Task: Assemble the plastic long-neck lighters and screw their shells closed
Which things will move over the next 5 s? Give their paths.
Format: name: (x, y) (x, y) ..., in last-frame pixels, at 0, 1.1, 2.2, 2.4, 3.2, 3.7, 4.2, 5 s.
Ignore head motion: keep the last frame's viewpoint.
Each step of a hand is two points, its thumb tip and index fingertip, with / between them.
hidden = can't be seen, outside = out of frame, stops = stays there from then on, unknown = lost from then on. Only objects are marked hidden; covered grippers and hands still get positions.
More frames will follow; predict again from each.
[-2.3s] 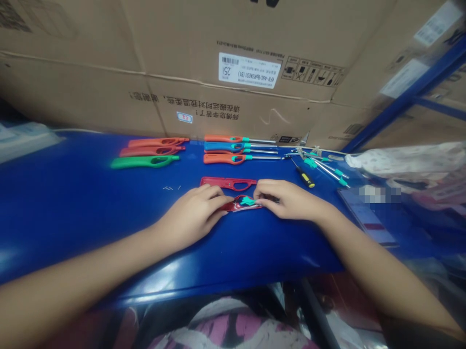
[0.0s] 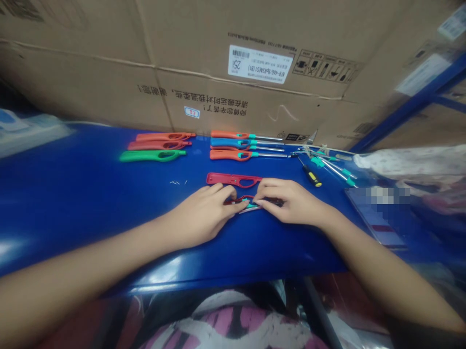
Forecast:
small clear lighter gas tank: hidden hidden hidden hidden hidden hidden (321, 153) (230, 185)
left hand: (235, 213)/(249, 206) (231, 216)/(251, 207) (236, 213)/(247, 211) (237, 212)/(250, 210) (234, 212)/(243, 208) (233, 211)/(244, 207) (232, 211)/(243, 207) (242, 194)/(246, 194)
right hand: (259, 202)/(257, 206) (256, 207)/(257, 208) (260, 207)/(256, 208) (272, 180)/(262, 178) (308, 157)/(306, 155) (313, 158)/(306, 157) (317, 157)/(314, 153) (241, 200)/(248, 195)

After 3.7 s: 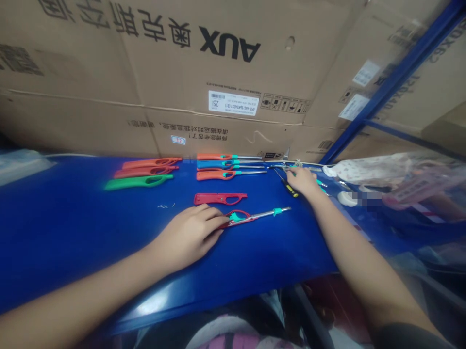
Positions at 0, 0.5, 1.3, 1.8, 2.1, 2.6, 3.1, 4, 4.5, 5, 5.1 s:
red lighter body with long metal neck: (234, 221) (234, 222) (223, 224) stops
small clear lighter gas tank: hidden (294, 168) (216, 204) (215, 214) (215, 211) (217, 215) (221, 221) stops
left hand: (220, 229)/(231, 223) (220, 229)/(230, 223) (226, 211)/(230, 211) (225, 217)/(223, 214) (221, 210)/(226, 207) (223, 213)/(225, 219) (225, 218)/(230, 223) stops
right hand: (289, 172)/(284, 172) (292, 172)/(289, 169) (226, 217)/(232, 211) (237, 230)/(234, 227) (237, 225)/(237, 226) (233, 225)/(233, 225) (231, 223)/(232, 224) stops

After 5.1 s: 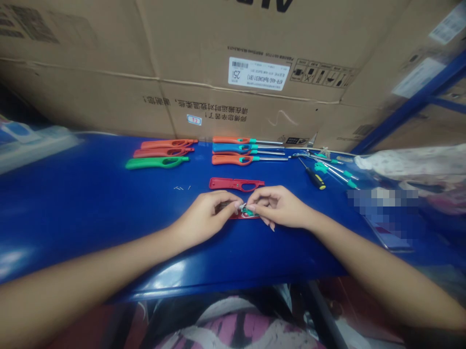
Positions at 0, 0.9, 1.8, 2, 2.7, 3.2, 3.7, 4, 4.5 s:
right hand: (246, 210)/(249, 209) (245, 207)/(247, 211) (249, 201)/(251, 206) stops

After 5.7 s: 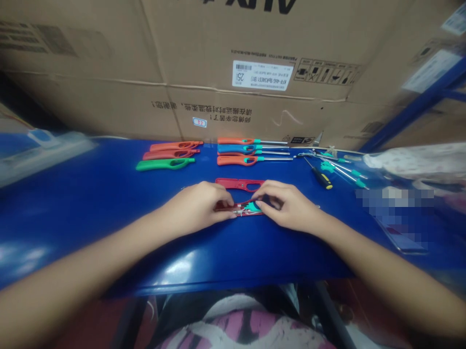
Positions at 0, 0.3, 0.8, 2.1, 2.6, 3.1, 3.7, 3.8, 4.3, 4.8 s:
red lighter shell cover: (241, 185) (241, 185) (241, 185) (241, 185) (241, 185) (241, 185) (244, 185) (246, 185) (249, 185) (249, 201)
left hand: (232, 216)/(234, 211) (231, 215)/(232, 214) (232, 215)/(229, 215) (241, 215)/(250, 213) (241, 214)/(250, 213) (241, 214)/(251, 213) (242, 215)/(251, 215) (243, 215)/(252, 215) (236, 194)/(246, 178) (235, 215)/(242, 202)
right hand: (260, 204)/(252, 202) (256, 224)/(238, 211) (258, 232)/(239, 213) (263, 210)/(260, 211) (269, 208)/(266, 212) (268, 207)/(265, 210) (269, 191)/(266, 192) (268, 193)/(267, 192) (267, 183)/(266, 181) (260, 211)/(254, 197)

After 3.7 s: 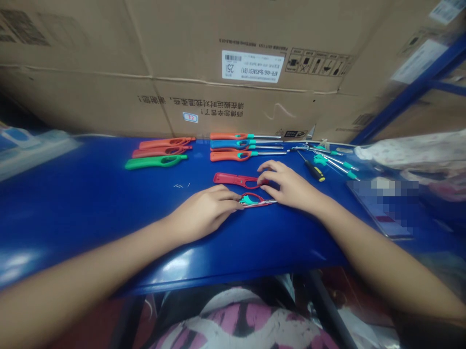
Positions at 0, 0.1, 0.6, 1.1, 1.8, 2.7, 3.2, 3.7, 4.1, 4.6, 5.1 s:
red lighter shell cover: (238, 180) (240, 180) (242, 180) (243, 197) (242, 200) (242, 200) (243, 201) (243, 200) (243, 201) (244, 195) (244, 194)
left hand: (236, 210)/(245, 211) (237, 210)/(247, 210) (229, 189)/(239, 174) (229, 210)/(236, 197) (225, 211)/(229, 203) (227, 210)/(230, 203) (228, 210)/(231, 201) (229, 209)/(230, 202) (229, 210)/(229, 204) (231, 201)/(232, 193) (236, 202)/(234, 195)
right hand: (263, 186)/(260, 187) (262, 188)/(261, 187) (260, 178)/(260, 176) (254, 206)/(248, 192) (253, 210)/(247, 195) (253, 211)/(247, 196) (252, 210)/(246, 196) (252, 209)/(248, 196) (251, 210)/(246, 195) (256, 204)/(249, 195) (257, 198)/(257, 197)

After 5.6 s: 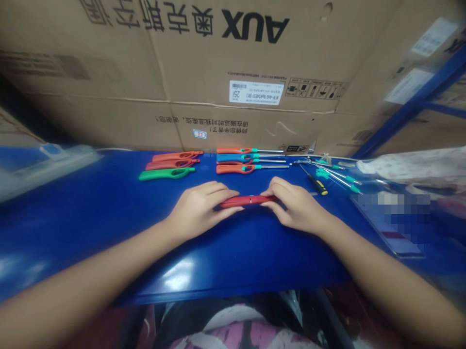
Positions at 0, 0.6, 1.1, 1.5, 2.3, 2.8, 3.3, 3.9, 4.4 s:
red lighter body with long metal neck: (250, 202) (252, 195) (252, 192) (250, 189) (252, 198) (251, 205) (248, 193) stops
red lighter shell cover: (250, 199) (252, 192) (252, 189) (249, 191) (251, 197) (249, 204) (247, 192) stops
left hand: (239, 209)/(238, 197) (235, 204)/(240, 192) (233, 199)/(236, 189) (235, 193)/(231, 191) (239, 210)/(244, 193) (242, 217)/(248, 203) (237, 203)/(239, 193) (231, 196)/(236, 186) (231, 198)/(240, 188)
right hand: (265, 201)/(265, 200) (268, 199)/(265, 193) (273, 193)/(274, 190) (271, 192)/(268, 188) (267, 200)/(262, 194) (264, 207)/(262, 204) (268, 194)/(267, 192) (273, 189)/(272, 189) (266, 195)/(264, 189)

